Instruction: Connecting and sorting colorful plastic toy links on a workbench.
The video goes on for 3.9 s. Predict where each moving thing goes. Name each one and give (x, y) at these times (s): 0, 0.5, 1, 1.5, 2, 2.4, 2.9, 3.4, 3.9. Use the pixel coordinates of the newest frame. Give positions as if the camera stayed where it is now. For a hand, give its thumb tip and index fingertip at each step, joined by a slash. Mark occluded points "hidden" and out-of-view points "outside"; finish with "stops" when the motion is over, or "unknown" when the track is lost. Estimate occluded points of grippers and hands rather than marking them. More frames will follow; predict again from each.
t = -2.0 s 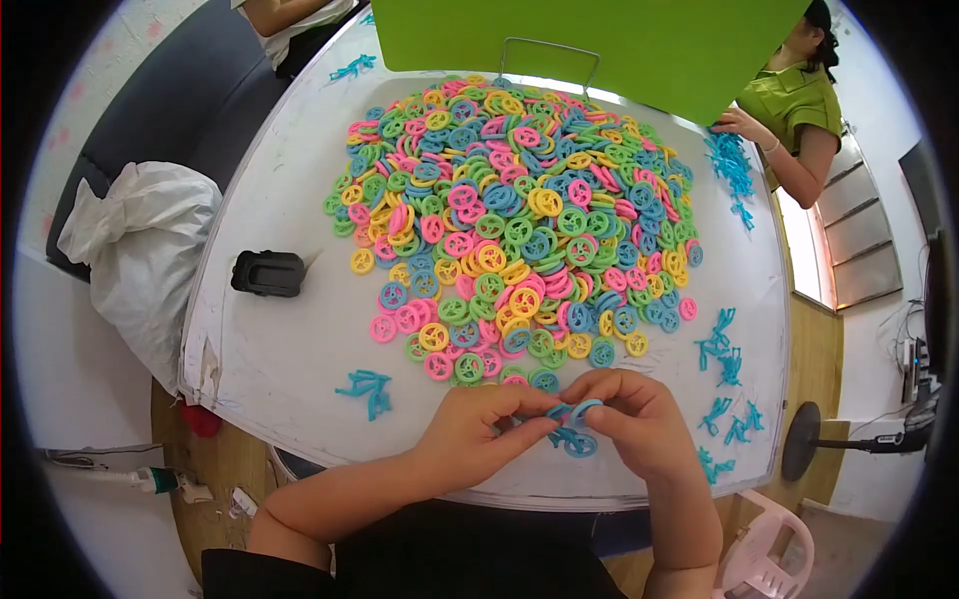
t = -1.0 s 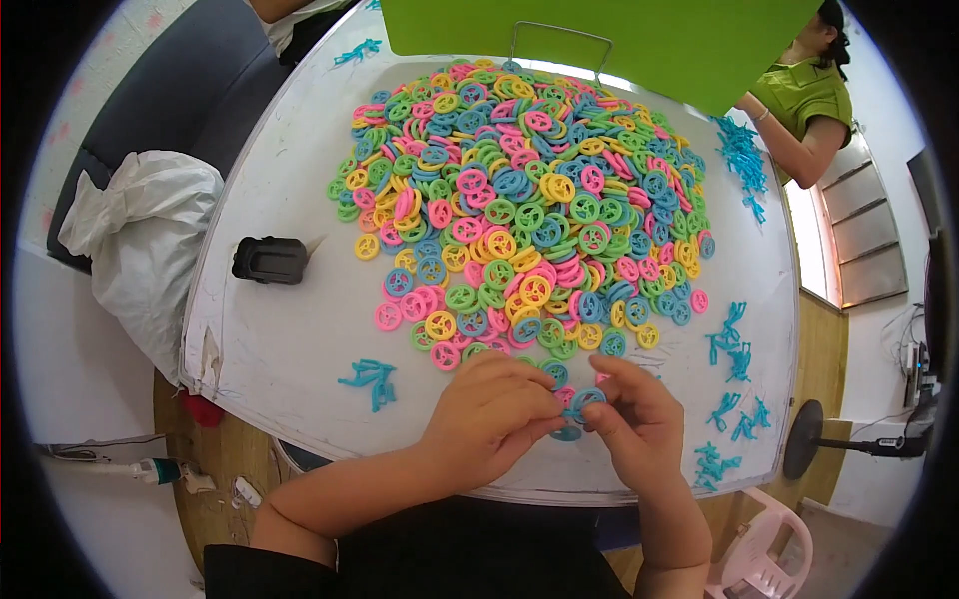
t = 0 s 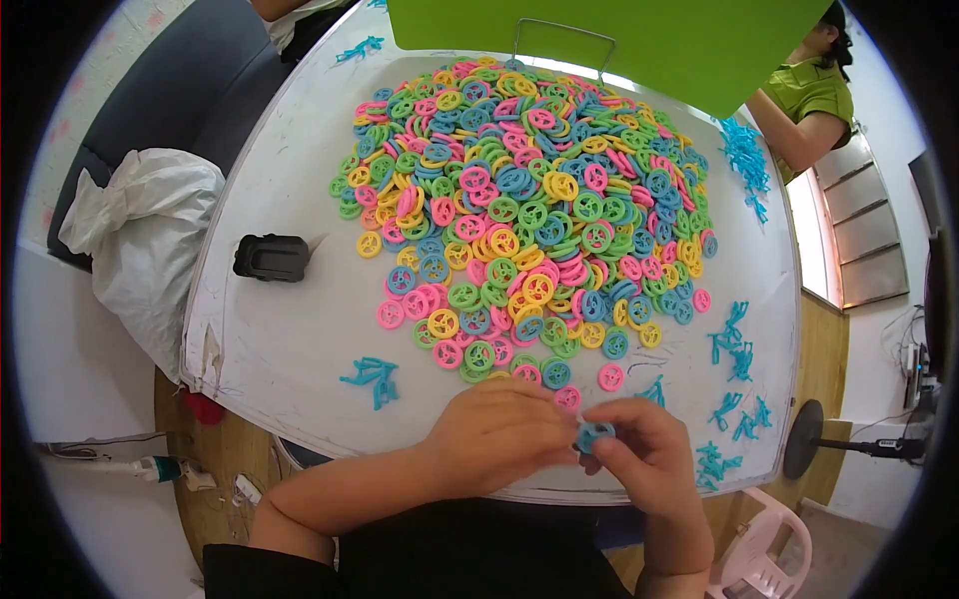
teal plastic toy frame: (652, 394) (652, 394) (652, 394) (637, 413) (565, 441) (562, 431) (557, 421) (561, 415) (568, 421)
blue plastic wheel: hidden hidden hidden hidden (636, 308) (636, 310) (636, 363) (584, 399) (586, 405)
left hand: (567, 457)/(574, 426) (513, 412)/(527, 412) (526, 411)/(531, 415) (542, 423)/(542, 413) (556, 455)/(565, 433) (555, 435)/(567, 415) (549, 420)/(561, 401) (548, 410)/(558, 396) (554, 427)/(559, 411)
right hand: (595, 445)/(593, 417) (653, 528)/(651, 524) (652, 543)/(651, 531) (652, 411)/(659, 387) (590, 446)/(586, 425) (640, 327)/(643, 298) (642, 365)/(636, 358) (587, 393)/(585, 392) (587, 398)/(585, 395)

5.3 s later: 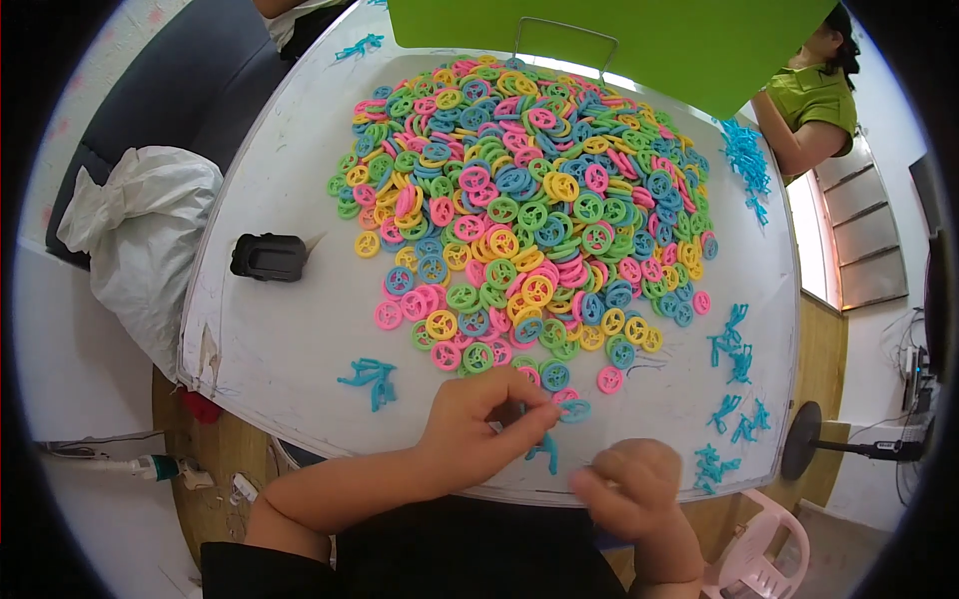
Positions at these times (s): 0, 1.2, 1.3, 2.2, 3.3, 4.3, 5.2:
teal plastic toy frame: (547, 437) (460, 335) (466, 336) (494, 348) (528, 371) (556, 416) (553, 424)
blue plastic wheel: (572, 410) (478, 391) (483, 391) (497, 400) (514, 413) (537, 422) hidden
blue plastic wheel: hidden hidden hidden hidden (582, 355) (586, 411) (577, 421)
left hand: (553, 424)/(544, 414) (469, 359)/(459, 328) (472, 359)/(464, 331) (503, 373)/(490, 337) (520, 387)/(522, 361) (553, 429)/(565, 397) (557, 441)/(562, 400)
right hand: (588, 462)/(584, 449) (559, 432)/(558, 410) (547, 436)/(546, 411) (598, 427)/(598, 403) (579, 363)/(585, 338) (588, 415)/(591, 389) (584, 440)/(579, 403)

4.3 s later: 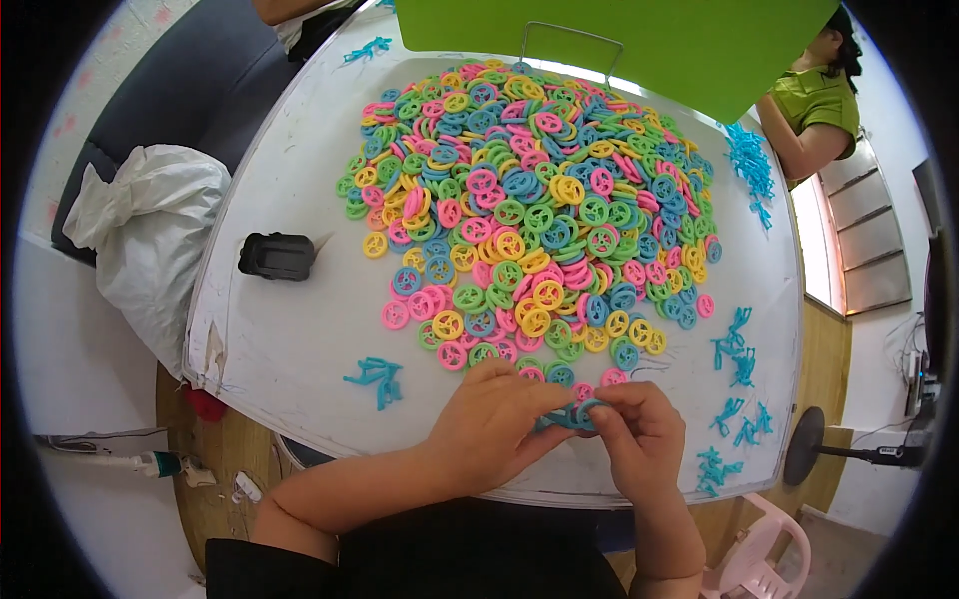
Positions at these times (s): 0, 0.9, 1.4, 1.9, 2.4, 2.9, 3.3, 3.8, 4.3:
teal plastic toy frame: (560, 418) (557, 426) (575, 425) (671, 551) hidden hidden hidden hidden hidden
teal plastic toy frame: (728, 347) (728, 347) (728, 347) (728, 347) (728, 347) (729, 343) (664, 384) (592, 430) (572, 441)
left hand: (558, 431)/(570, 399) (562, 443)/(567, 403) (569, 446)/(570, 413) (537, 412)/(551, 392) (535, 411)/(549, 402) (543, 425)/(551, 420) (549, 425)/(556, 420) (571, 471)/(584, 439) (566, 455)/(577, 427)
right hand: (592, 417)/(596, 392) (588, 443)/(584, 406) (597, 432)/(595, 403) (676, 543)/(670, 538) (642, 567)/(632, 564) (712, 373)/(720, 352) (708, 403)/(715, 367) (628, 450)/(629, 435) (598, 451)/(596, 434)

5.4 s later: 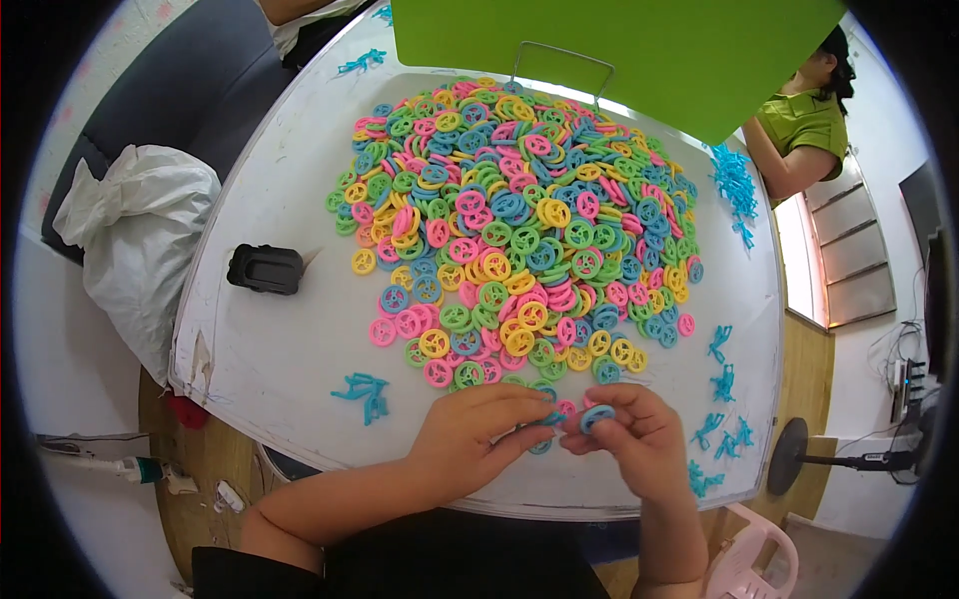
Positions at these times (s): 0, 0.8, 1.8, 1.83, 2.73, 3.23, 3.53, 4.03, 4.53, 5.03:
teal plastic toy frame: (551, 421) (552, 425) (541, 439) (542, 439) (566, 457) (560, 453) (561, 455) (562, 453) (560, 453) (551, 450)
blue plastic wheel: (598, 419) (575, 421) (569, 441) (568, 441) hidden hidden hidden hidden hidden (561, 470)
blue plastic wheel: hidden hidden hidden hidden hidden hidden hidden (607, 335) (590, 412) (586, 444)
left hand: (542, 437)/(548, 409) (539, 443)/(544, 432) (546, 452)/(554, 414) (546, 453)/(553, 414) (546, 453)/(559, 436) (545, 450)/(558, 436) (547, 452)/(560, 437) (545, 450)/(558, 434) (547, 450)/(558, 435) (547, 446)/(552, 424)
right hand: (597, 419)/(589, 394) (582, 415)/(583, 406) (572, 458)/(568, 418) (574, 456)/(568, 419) (606, 371)/(607, 345) (598, 368)/(599, 344) (637, 323)/(627, 299) (620, 352)/(624, 332) (601, 427)/(609, 419) (592, 447)/(601, 424)

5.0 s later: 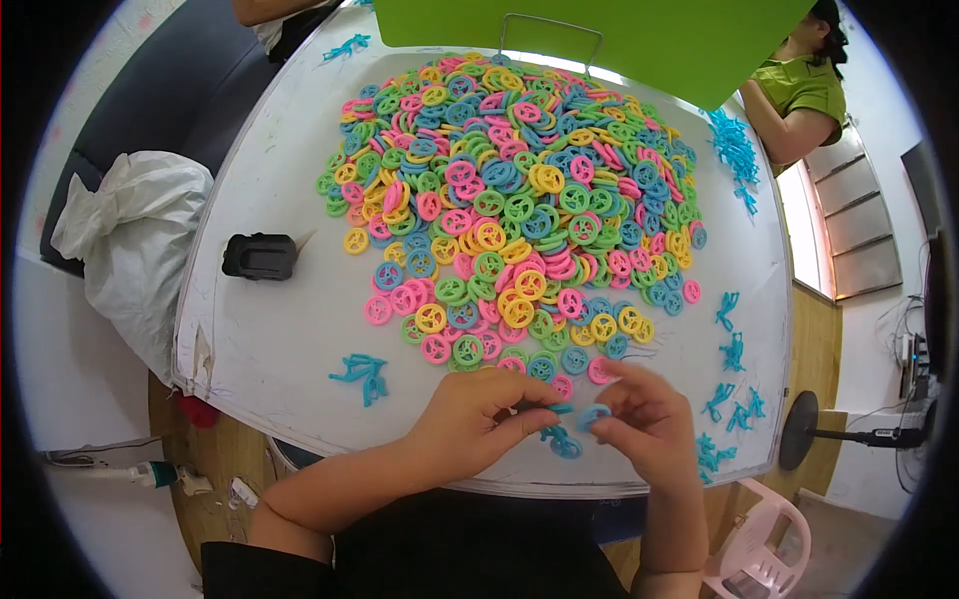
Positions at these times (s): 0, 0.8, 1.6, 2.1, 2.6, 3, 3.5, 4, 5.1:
teal plastic toy frame: (556, 425) (573, 424) (570, 430) (569, 433) (629, 524) hidden hidden hidden hidden
blue plastic wheel: hidden hidden hidden hidden (577, 360) (577, 360) (577, 360) (578, 361) (584, 452)
left hand: (551, 421)/(556, 398) (557, 428)/(561, 412) (550, 441)/(553, 422) (549, 437)/(550, 417) (550, 476)/(549, 448) (491, 388)/(501, 400) (501, 388)/(512, 389) (498, 375)/(511, 367) (504, 388)/(518, 383)
right hand: (598, 421)/(607, 396) (585, 409)/(585, 400) (572, 441)/(584, 396) (570, 441)/(572, 401) (661, 523)/(649, 509) (643, 497)/(645, 487) (637, 525)/(621, 521) (602, 407)/(583, 369) (664, 416)/(665, 380)

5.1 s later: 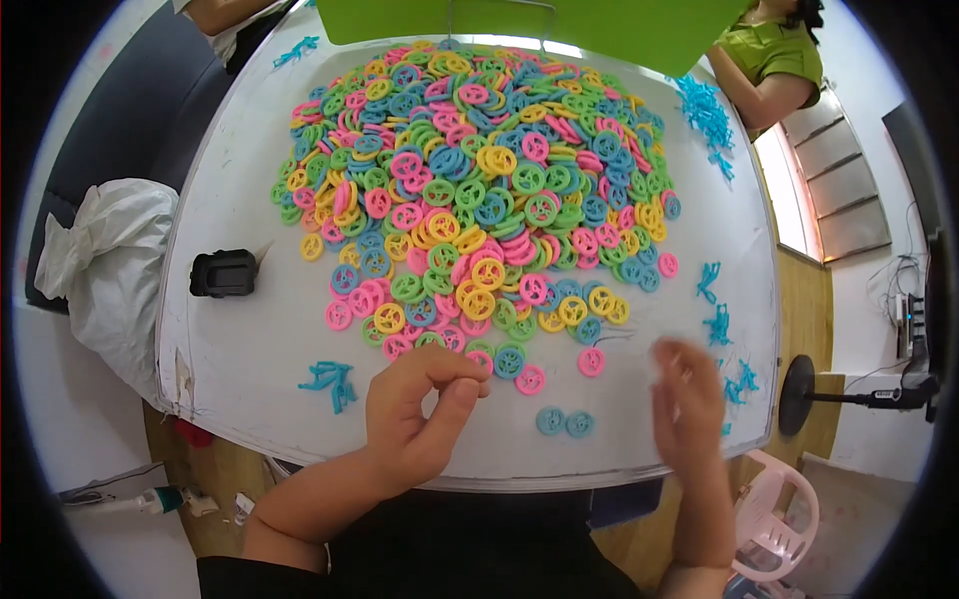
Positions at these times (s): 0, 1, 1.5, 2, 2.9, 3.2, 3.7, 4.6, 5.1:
blue plastic wheel: hidden (617, 389) (585, 411) stops
teal plastic toy frame: (709, 280) (709, 280) (709, 280) (681, 277) (517, 454) (513, 469) (521, 429) (502, 384) (479, 368)
blue plastic wheel: (587, 329) (587, 329) (587, 329) (587, 329) (587, 329) (587, 329) (586, 331) (672, 360) (673, 360)
left hand: (464, 383)/(478, 377) (464, 383)/(477, 377) (464, 384)/(477, 380) (470, 384)/(481, 383) (517, 440)/(529, 403) (528, 449)/(533, 418) (527, 440)/(531, 419) (500, 401)/(505, 376) (488, 381)/(486, 355)
right hand: (645, 396)/(642, 359) (639, 446)/(620, 415) (726, 323)/(728, 303) (687, 291)/(686, 273) (546, 443)/(532, 417) (553, 463)/(548, 451) (599, 360)/(606, 327) (677, 359)/(681, 336) (597, 384)/(599, 352)

